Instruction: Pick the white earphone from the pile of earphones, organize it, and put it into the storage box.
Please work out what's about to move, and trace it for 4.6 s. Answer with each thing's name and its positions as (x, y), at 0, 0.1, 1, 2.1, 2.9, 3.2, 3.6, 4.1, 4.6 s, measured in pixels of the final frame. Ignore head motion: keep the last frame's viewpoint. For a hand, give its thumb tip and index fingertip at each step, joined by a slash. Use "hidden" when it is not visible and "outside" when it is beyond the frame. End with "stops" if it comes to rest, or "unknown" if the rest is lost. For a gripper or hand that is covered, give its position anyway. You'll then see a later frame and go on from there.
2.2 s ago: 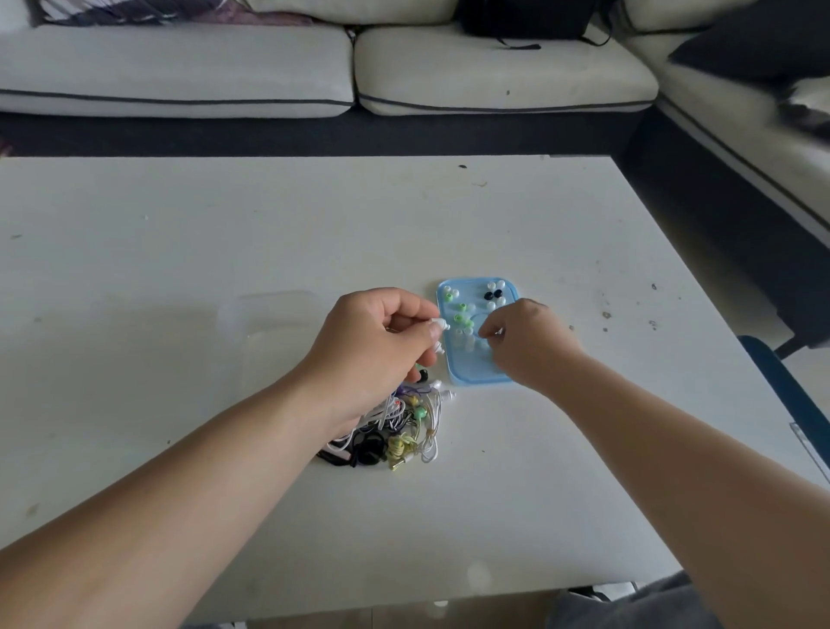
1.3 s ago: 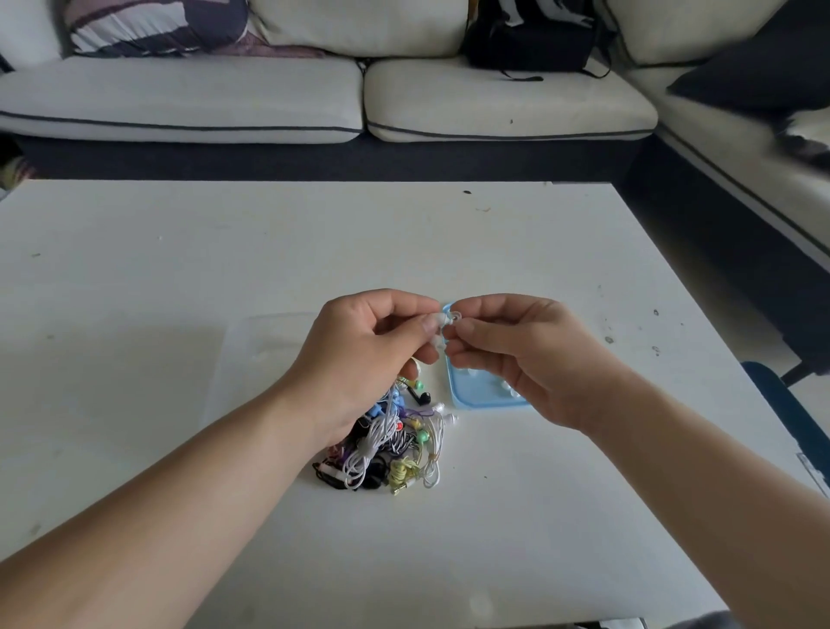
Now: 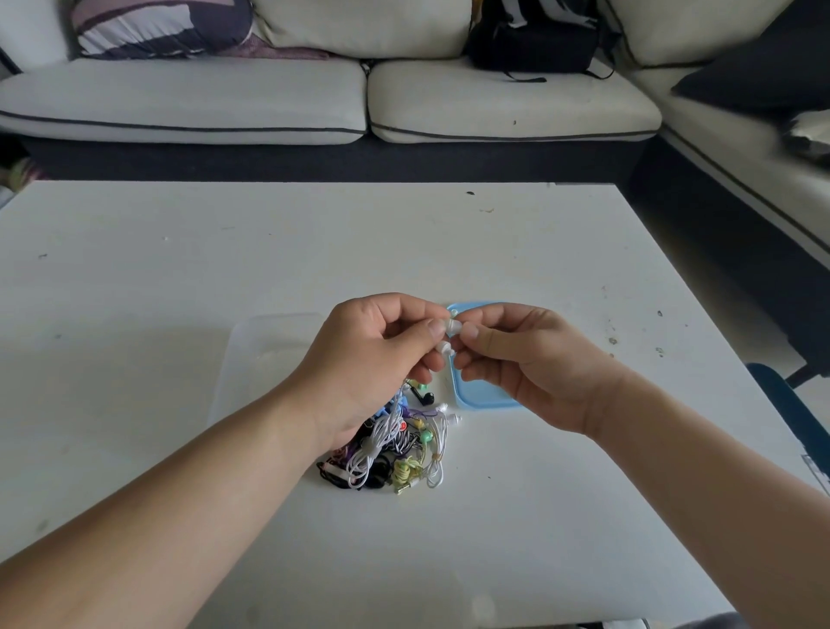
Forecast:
translucent white ear tip: (455, 328) (456, 324) (442, 321) (450, 310) (436, 306) (433, 304) (447, 302) (441, 312) (435, 311)
translucent white ear tip: hidden hidden hidden (454, 323) (441, 318) (438, 315) (448, 317) (449, 324) (440, 324)
left hand: (438, 328)/(448, 324) (437, 326)/(447, 321) (431, 340)/(428, 314) (437, 332)/(435, 300) (427, 324)/(420, 299) (429, 322)/(417, 298) (429, 322)/(429, 295) (435, 329)/(430, 306) (430, 328)/(424, 307)
right hand: (466, 336)/(453, 336) (467, 333)/(457, 332) (494, 375)/(491, 381) (462, 342)/(454, 324) (449, 335)/(446, 325) (450, 324)/(439, 326) (462, 324)/(440, 323) (461, 333)/(454, 327) (454, 332)/(451, 326)

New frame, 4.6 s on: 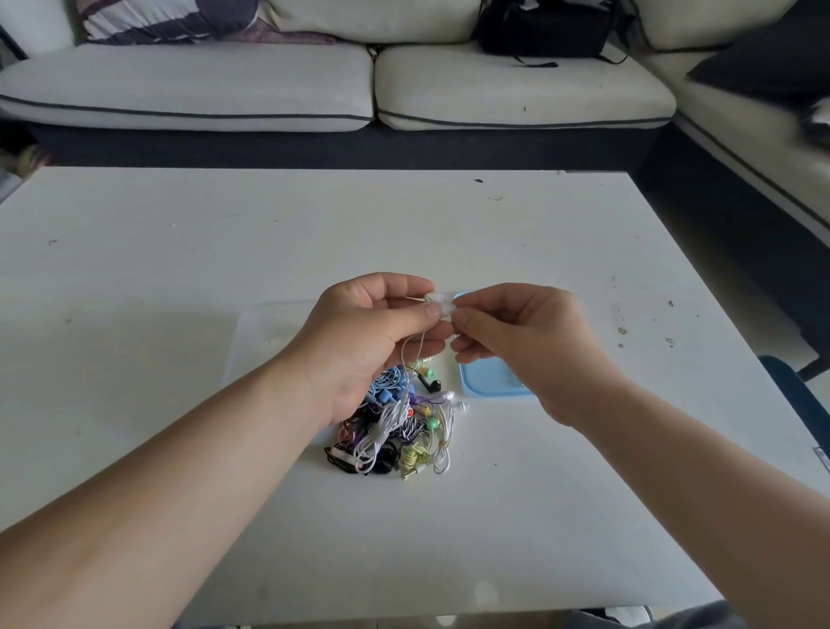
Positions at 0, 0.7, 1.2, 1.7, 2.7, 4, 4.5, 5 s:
white earphone: (384, 424) (381, 428) (357, 430) (339, 369) (307, 373) (299, 400) (299, 400) hidden
white earphone: hidden hidden hidden (353, 359) (353, 359) (352, 294) (370, 330) (395, 325)
translucent white ear tip: (444, 297) (441, 304) (388, 313) hidden hidden hidden hidden hidden
translucent white ear tip: (449, 310) (442, 317) (395, 326) hidden hidden hidden hidden hidden
left hand: (438, 314)/(433, 293) (430, 320)/(433, 297) (376, 328)/(380, 305) (348, 334)/(374, 329) (309, 377)/(332, 366) (345, 272)/(348, 276) (399, 306)/(401, 301) (438, 334)/(438, 319)
right hand: (463, 318)/(459, 313) (446, 328)/(446, 353) (368, 436)/(378, 404) (387, 362)/(410, 362) (389, 321)/(383, 338) (392, 371)/(398, 357) (416, 329)/(396, 317) (439, 329)/(421, 339)

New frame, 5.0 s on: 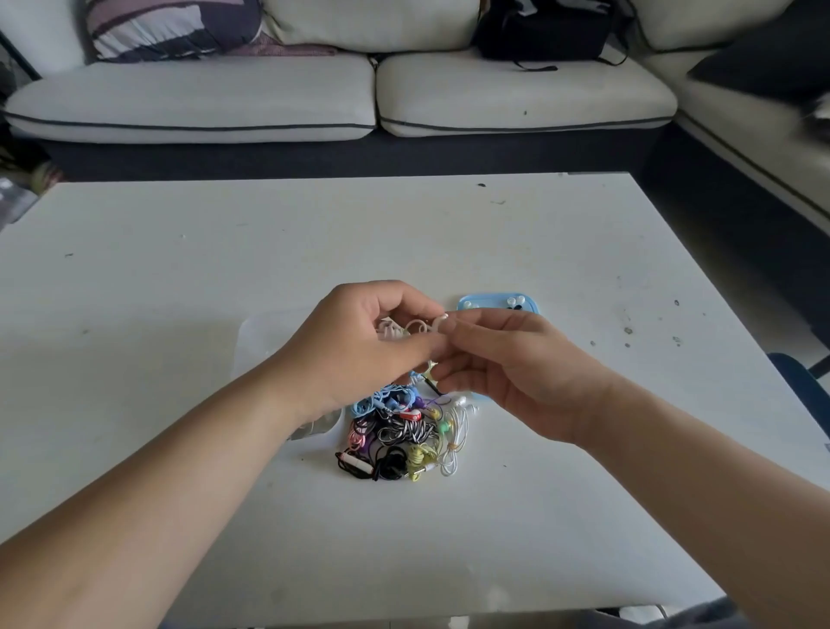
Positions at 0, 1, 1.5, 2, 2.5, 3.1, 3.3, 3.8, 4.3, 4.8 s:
white earphone: (405, 329) (427, 333) (428, 341) (450, 348) (441, 356) (417, 350) stops
left hand: (446, 337)/(445, 322) (448, 330)/(456, 316) (434, 307)/(436, 294) (464, 315)/(462, 309) (457, 325)/(460, 313) (439, 316)/(443, 307) (442, 310)/(440, 298) (440, 303)/(441, 291) (439, 301)/(440, 294) (444, 306)/(443, 296)
right hand: (446, 333)/(429, 342) (460, 343)/(442, 340) (468, 335)/(455, 338) (487, 329)/(489, 345) (503, 348)/(516, 361) (484, 330)/(484, 329) (471, 306)/(465, 307) (472, 304)/(460, 303) (462, 304)/(448, 306) (466, 306)/(460, 306)

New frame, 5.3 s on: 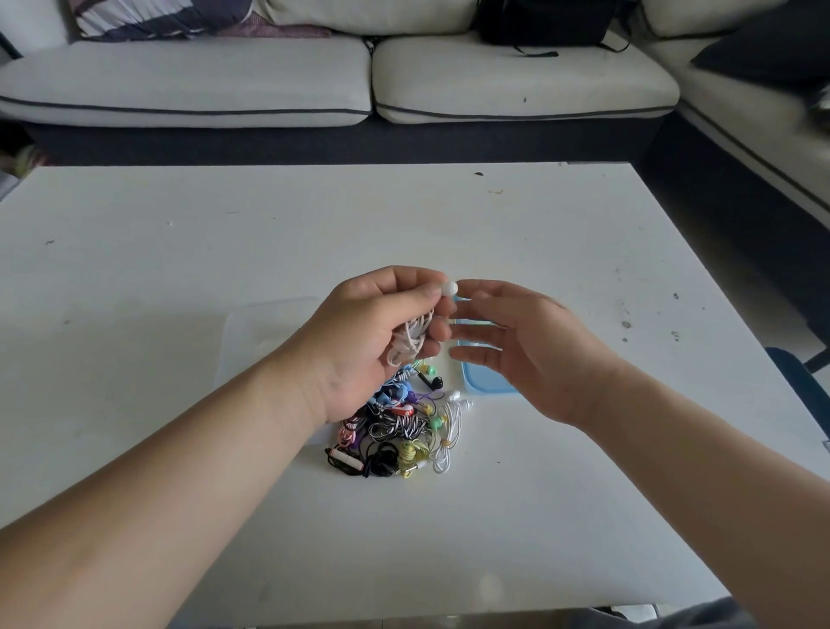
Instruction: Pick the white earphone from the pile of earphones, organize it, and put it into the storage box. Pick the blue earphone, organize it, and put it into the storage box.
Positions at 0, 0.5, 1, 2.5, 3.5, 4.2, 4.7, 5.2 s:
white earphone: (411, 336) (406, 336) (422, 359) (416, 350) (416, 351) (394, 351) (303, 345) hidden
translucent white ear tip: hidden hidden hidden (449, 307) (441, 304) (430, 301) hidden hidden
left hand: (436, 298)/(451, 295) (434, 280)/(446, 284) (453, 327)/(452, 317) (435, 306)/(438, 301) (426, 300)/(431, 294) (418, 301)/(419, 296) (302, 347)/(312, 347) (348, 332)/(353, 330)
right hand: (471, 304)/(450, 301) (455, 332)/(435, 329) (459, 318)/(450, 329) (461, 312)/(452, 312) (451, 310)/(434, 311) (437, 311)/(428, 317) (341, 348)/(342, 359) (397, 343)/(394, 352)

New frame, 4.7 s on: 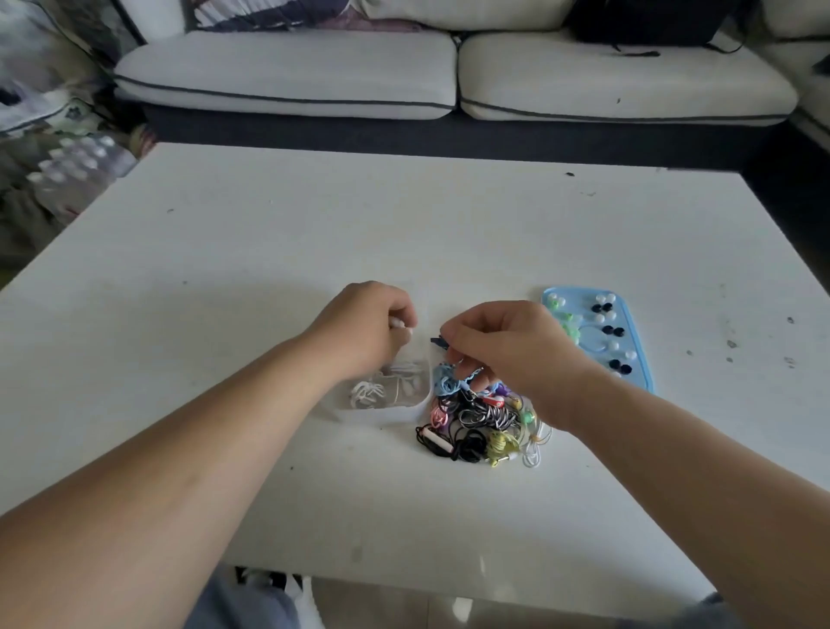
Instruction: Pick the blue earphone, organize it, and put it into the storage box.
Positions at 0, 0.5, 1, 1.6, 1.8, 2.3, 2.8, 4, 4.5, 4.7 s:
light blue earphone: (455, 380) (455, 380) (482, 336) (473, 302) (468, 293) (478, 304) (480, 304) (586, 308) (569, 315) (561, 324)
left hand: (400, 328)/(410, 330) (455, 318)/(458, 317) (487, 342)/(503, 308) (499, 297)/(534, 281) (514, 293)/(530, 269) (536, 296)/(558, 267) (540, 310)/(542, 308) (651, 308)/(657, 301) (643, 319)/(649, 310) (627, 331)/(633, 317)
right hand: (449, 333)/(448, 343) (500, 334)/(496, 343) (527, 364)/(525, 381) (523, 345)/(507, 309) (537, 359)/(504, 311) (540, 329)/(509, 302) (552, 321)/(521, 330) (688, 332)/(660, 324) (662, 344)/(663, 352) (658, 377)/(664, 392)

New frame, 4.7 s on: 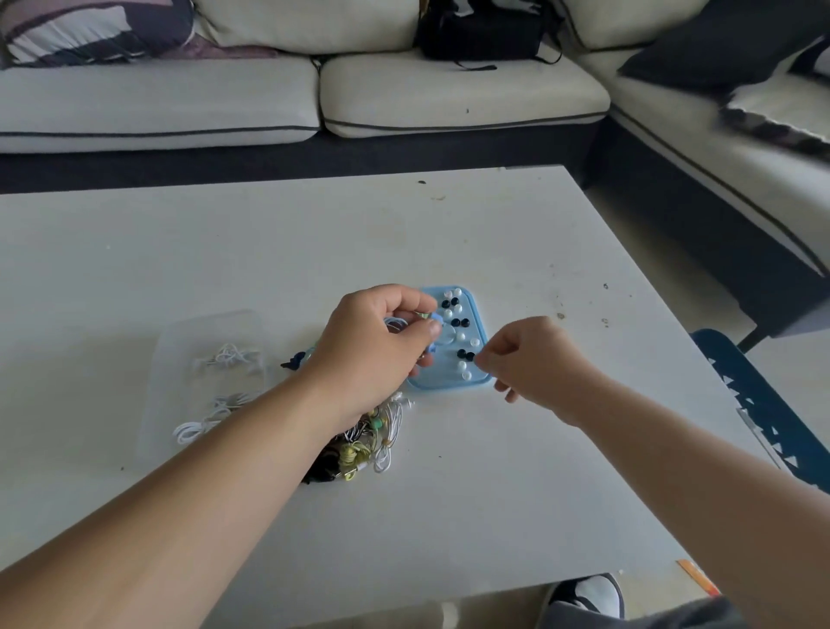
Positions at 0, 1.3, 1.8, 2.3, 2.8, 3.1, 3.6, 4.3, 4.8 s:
light blue earphone: (405, 324) (346, 324) (346, 323) (345, 319) stops
left hand: (432, 323)/(435, 310) (381, 311)/(387, 297) (381, 313)/(386, 301) (378, 312)/(385, 300) (378, 308)/(385, 295) (380, 306)/(385, 295) (375, 308)/(380, 297) (380, 302)/(383, 283) (375, 306)/(380, 292)
right hand: (487, 358)/(494, 370) (404, 321)/(391, 325) (400, 323)/(386, 328) (399, 315)/(390, 318) (400, 312)/(392, 315) (395, 315)/(388, 325) (390, 318)/(381, 323) (398, 308)/(386, 318) (393, 310)/(383, 320)

